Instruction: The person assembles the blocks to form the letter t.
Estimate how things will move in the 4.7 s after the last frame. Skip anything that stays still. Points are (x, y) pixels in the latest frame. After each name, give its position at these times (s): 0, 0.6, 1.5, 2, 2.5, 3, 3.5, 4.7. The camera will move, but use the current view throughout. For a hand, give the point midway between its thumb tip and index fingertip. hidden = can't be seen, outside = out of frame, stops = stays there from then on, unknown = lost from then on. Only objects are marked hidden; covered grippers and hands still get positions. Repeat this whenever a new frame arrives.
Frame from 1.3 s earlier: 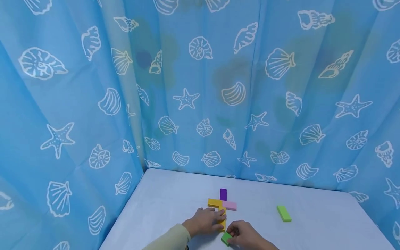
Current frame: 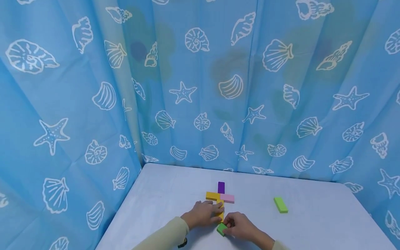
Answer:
right hand: (225, 224) (225, 223) (225, 223) (225, 222) (241, 211) (250, 207) (263, 203) (284, 199)

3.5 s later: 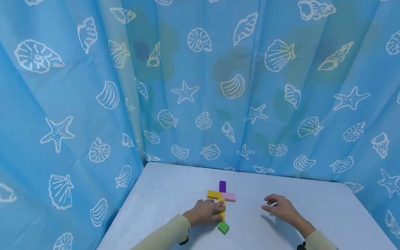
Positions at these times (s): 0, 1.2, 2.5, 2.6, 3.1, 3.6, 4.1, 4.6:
right hand: (264, 202) (285, 198) (278, 200) stops

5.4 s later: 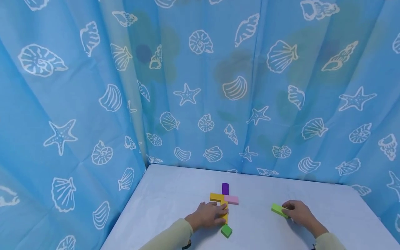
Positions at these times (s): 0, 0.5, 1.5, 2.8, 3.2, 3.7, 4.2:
lime green rectangular block: (281, 211) (278, 215) (265, 224) (248, 230) (244, 231) (242, 231) hidden
right hand: (282, 205) (279, 210) (267, 218) (249, 224) (246, 225) (245, 225) unknown

